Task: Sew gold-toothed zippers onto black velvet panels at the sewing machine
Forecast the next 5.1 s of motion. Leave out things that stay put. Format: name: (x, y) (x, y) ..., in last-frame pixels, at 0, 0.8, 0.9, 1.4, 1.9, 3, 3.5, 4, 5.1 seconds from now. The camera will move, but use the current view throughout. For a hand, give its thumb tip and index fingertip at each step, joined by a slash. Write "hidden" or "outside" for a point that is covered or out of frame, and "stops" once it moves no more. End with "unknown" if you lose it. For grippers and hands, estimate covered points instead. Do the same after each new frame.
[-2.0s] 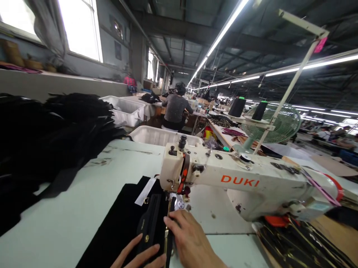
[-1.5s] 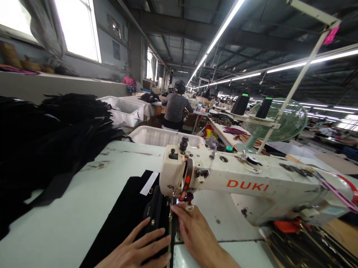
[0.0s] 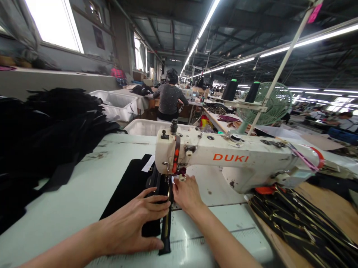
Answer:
black velvet panel with white label: (136, 192) (139, 195) (136, 195) (136, 187) (138, 178) (139, 171) (137, 185) (204, 199) (203, 224)
gold-toothed black zipper: (167, 205) (168, 203) (168, 205) (166, 198) (167, 188) (166, 180) (171, 192) (177, 205) (169, 213)
left hand: (161, 252)/(175, 214) (161, 244)/(174, 215) (157, 253)/(174, 216) (154, 241)/(174, 203) (155, 227)/(170, 195) (159, 220)/(168, 187) (157, 191)/(155, 179) (80, 144)/(73, 141) (137, 183)/(144, 172)
right hand: (175, 187)/(173, 190) (175, 175)/(176, 175) (181, 181)/(178, 178) (178, 198)/(167, 188) (177, 201)/(166, 197) (178, 197)/(168, 187) unknown

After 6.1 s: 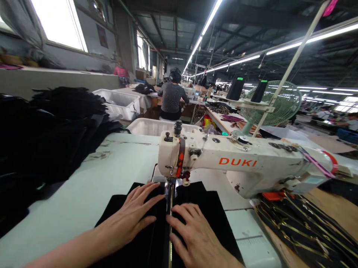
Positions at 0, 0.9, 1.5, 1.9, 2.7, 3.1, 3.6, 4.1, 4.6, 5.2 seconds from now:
black velvet panel with white label: (204, 227) (201, 207) (199, 205) (199, 205) (199, 204) (199, 205) (199, 205) (198, 200) (197, 198) (206, 230)
gold-toothed black zipper: (171, 227) (170, 215) (170, 210) (170, 207) (170, 208) (170, 209) (170, 209) (171, 205) (170, 203) (171, 222)
black velvet panel with strap: (134, 227) (136, 213) (137, 208) (138, 206) (138, 204) (137, 206) (137, 206) (138, 201) (138, 200) (128, 231)
left hand: (151, 211)/(165, 193) (162, 215)/(171, 193) (163, 215)/(173, 191) (161, 215)/(172, 193) (158, 217)/(174, 195) (158, 217)/(173, 194) (157, 216)/(172, 196) (162, 211)/(173, 190) (164, 210)/(173, 189) outside/(170, 220)
right hand: (170, 234)/(164, 220) (171, 210)/(169, 196) (173, 213)/(168, 201) (175, 211)/(169, 200) (176, 212)/(169, 201) (178, 210)/(169, 200) (175, 210)/(169, 200) (173, 203)/(169, 193) (172, 203)/(168, 192) (173, 233)/(168, 214)

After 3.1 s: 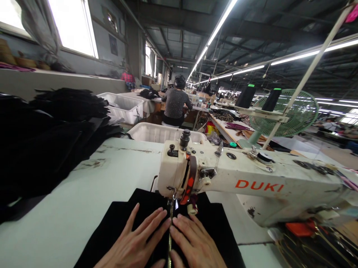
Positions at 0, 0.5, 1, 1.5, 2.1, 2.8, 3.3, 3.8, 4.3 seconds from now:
black velvet panel with white label: (207, 238) (207, 238) (207, 233) (206, 231) outside outside outside stops
gold-toothed black zipper: (170, 242) (170, 242) (171, 238) (171, 234) (171, 266) (174, 262) outside stops
black velvet panel with strap: (129, 237) (128, 236) (131, 229) (130, 227) outside outside outside outside outside
left hand: (155, 253)/(174, 222) (153, 251)/(174, 224) (159, 243)/(175, 216) (162, 243)/(175, 214) outside/(170, 266) outside outside outside outside
right hand: (180, 243)/(169, 228) (176, 244)/(169, 229) (174, 236)/(170, 220) (173, 235)/(169, 218) outside/(167, 252) outside outside outside outside

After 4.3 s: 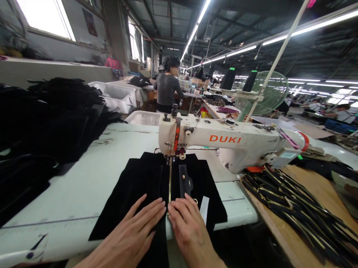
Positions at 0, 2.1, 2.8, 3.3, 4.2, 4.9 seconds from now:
black velvet panel with white label: (197, 191) (194, 176) (192, 164) (192, 164) (191, 161) (191, 160)
gold-toothed black zipper: (170, 186) (169, 172) (168, 161) stops
black velvet panel with strap: (136, 194) hidden (144, 161) (145, 158) stops
right hand: (173, 216)/(164, 207) (169, 187)/(168, 191) (170, 172)/(167, 172) (173, 172)/(173, 163) (170, 170)/(167, 169) (170, 170)/(167, 168)

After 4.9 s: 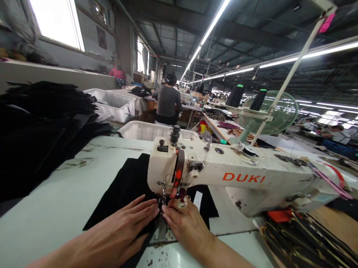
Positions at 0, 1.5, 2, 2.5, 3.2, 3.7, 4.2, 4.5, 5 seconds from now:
black velvet panel with strap: (128, 195) (126, 190) (128, 137) hidden hidden hidden hidden hidden hidden
gold-toothed black zipper: hidden hidden hidden hidden hidden outside outside outside (160, 265)
left hand: (145, 233)/(165, 213) (145, 226)/(159, 198) (147, 171)/(147, 156) outside unknown
right hand: (165, 213)/(160, 209) (177, 201)/(172, 207) unknown

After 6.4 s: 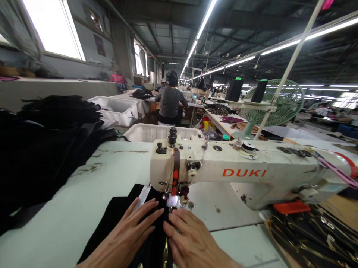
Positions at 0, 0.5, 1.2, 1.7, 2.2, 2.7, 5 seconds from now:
black velvet panel with white label: (128, 232) (128, 231) (130, 227) (131, 225) outside (122, 260) hidden
gold-toothed black zipper: (167, 242) (167, 237) (168, 232) (169, 232) outside (182, 261) (170, 222)
left hand: (148, 227)/(163, 212) (156, 242)/(168, 214) (156, 231)/(169, 207) (157, 229)/(169, 205) outside outside unknown
right hand: (168, 239)/(161, 227) (169, 239)/(164, 224) (172, 230)/(166, 213) (174, 229)/(166, 212) outside/(173, 263) outside (183, 213)/(170, 204)

